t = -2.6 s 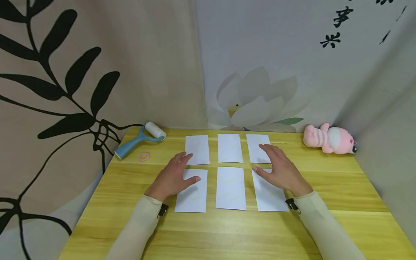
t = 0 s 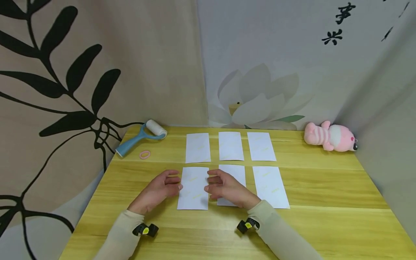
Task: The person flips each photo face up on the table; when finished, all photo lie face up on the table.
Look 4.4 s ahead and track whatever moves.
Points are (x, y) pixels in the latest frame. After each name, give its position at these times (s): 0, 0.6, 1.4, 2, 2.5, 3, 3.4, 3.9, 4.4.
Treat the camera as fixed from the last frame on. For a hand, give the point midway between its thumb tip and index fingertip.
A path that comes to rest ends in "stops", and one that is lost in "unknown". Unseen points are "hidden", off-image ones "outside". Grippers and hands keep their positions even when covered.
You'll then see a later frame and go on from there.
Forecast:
golden retriever photo: (194, 188) (194, 188) (194, 188) (194, 188) (193, 189) (194, 188) (198, 185) (204, 181) (202, 179)
left hand: (177, 179) (178, 180) (181, 184) (182, 178) (182, 175) (183, 174) (186, 174) (198, 171) (199, 171)
right hand: (202, 180) (200, 183) (200, 180) (200, 178) (201, 176) (201, 175) (201, 173) (200, 167) (196, 166)

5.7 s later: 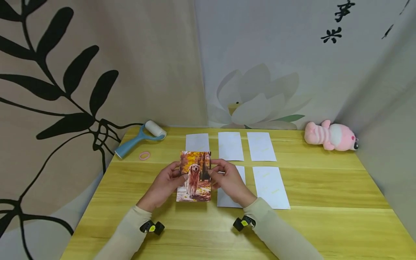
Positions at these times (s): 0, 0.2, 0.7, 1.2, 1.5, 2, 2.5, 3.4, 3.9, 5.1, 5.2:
golden retriever photo: (194, 176) (194, 177) (194, 181) (193, 186) (193, 186) (195, 184) stops
left hand: (182, 169) (182, 171) (178, 172) (178, 177) (178, 178) (180, 178) (180, 179) (201, 182) (214, 186) (223, 195) (222, 194)
right hand: (205, 166) (205, 168) (203, 171) (204, 174) (203, 175) (204, 173) (205, 174) (224, 170) (237, 171) (238, 163) (239, 162)

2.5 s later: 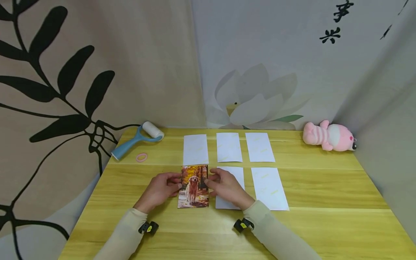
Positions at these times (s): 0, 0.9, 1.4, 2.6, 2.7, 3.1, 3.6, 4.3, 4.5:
photo of man in light shirt: (230, 188) (230, 188) (230, 188) (232, 188) (232, 188) (232, 187) (234, 187) (237, 183) (235, 180)
left hand: (178, 180) (200, 183) (212, 188) (222, 197) (221, 195) (219, 189) (218, 188) (222, 182) (227, 180)
right hand: (204, 175) (222, 172) (236, 172) (237, 164) (238, 163) (236, 167) (237, 167) (239, 161) (234, 162)

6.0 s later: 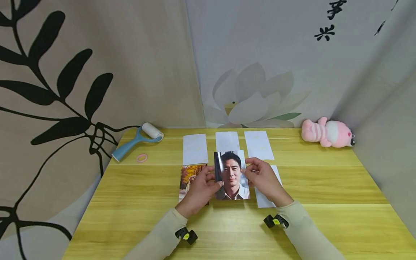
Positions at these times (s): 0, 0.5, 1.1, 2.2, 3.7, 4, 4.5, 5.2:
golden retriever photo: (269, 186) (269, 186) (269, 186) (269, 186) (269, 186) (271, 186) (274, 186) (278, 189)
left hand: (216, 175) (217, 182) (225, 192) (226, 189) (265, 205) (263, 202) (262, 199) (270, 187)
right hand: (239, 166) (241, 170) (239, 172) (239, 175) (264, 166) (266, 163) (272, 162) (269, 171)

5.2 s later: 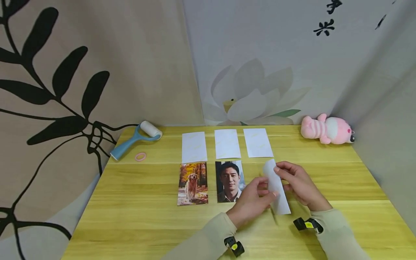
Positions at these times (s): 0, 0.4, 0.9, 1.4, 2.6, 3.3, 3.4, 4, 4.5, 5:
golden retriever photo: (277, 187) (274, 188) (270, 186) (269, 183) stops
left hand: (269, 185) (269, 181) (262, 180) (256, 177) (251, 184) (258, 197) (258, 196) (253, 186) (229, 160) (217, 141)
right hand: (268, 168) (263, 171) (265, 169) (275, 164) (274, 168) (273, 170) (273, 170) (272, 164) (254, 151) (238, 134)

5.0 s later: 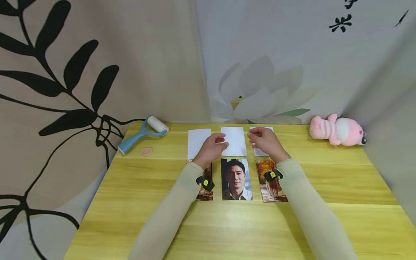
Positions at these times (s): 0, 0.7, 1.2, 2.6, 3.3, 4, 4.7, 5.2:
photo of man in dark sweater: (233, 142) (235, 141) (234, 140) (235, 134) (237, 130) (235, 133) (234, 140) (233, 142)
left hand: (224, 139) (223, 135) (220, 134) (236, 132) (221, 133) (219, 135) (218, 141) (217, 142)
right hand: (245, 133) (238, 131) (239, 131) (234, 129) (241, 128) (241, 130) (242, 137) (240, 140)

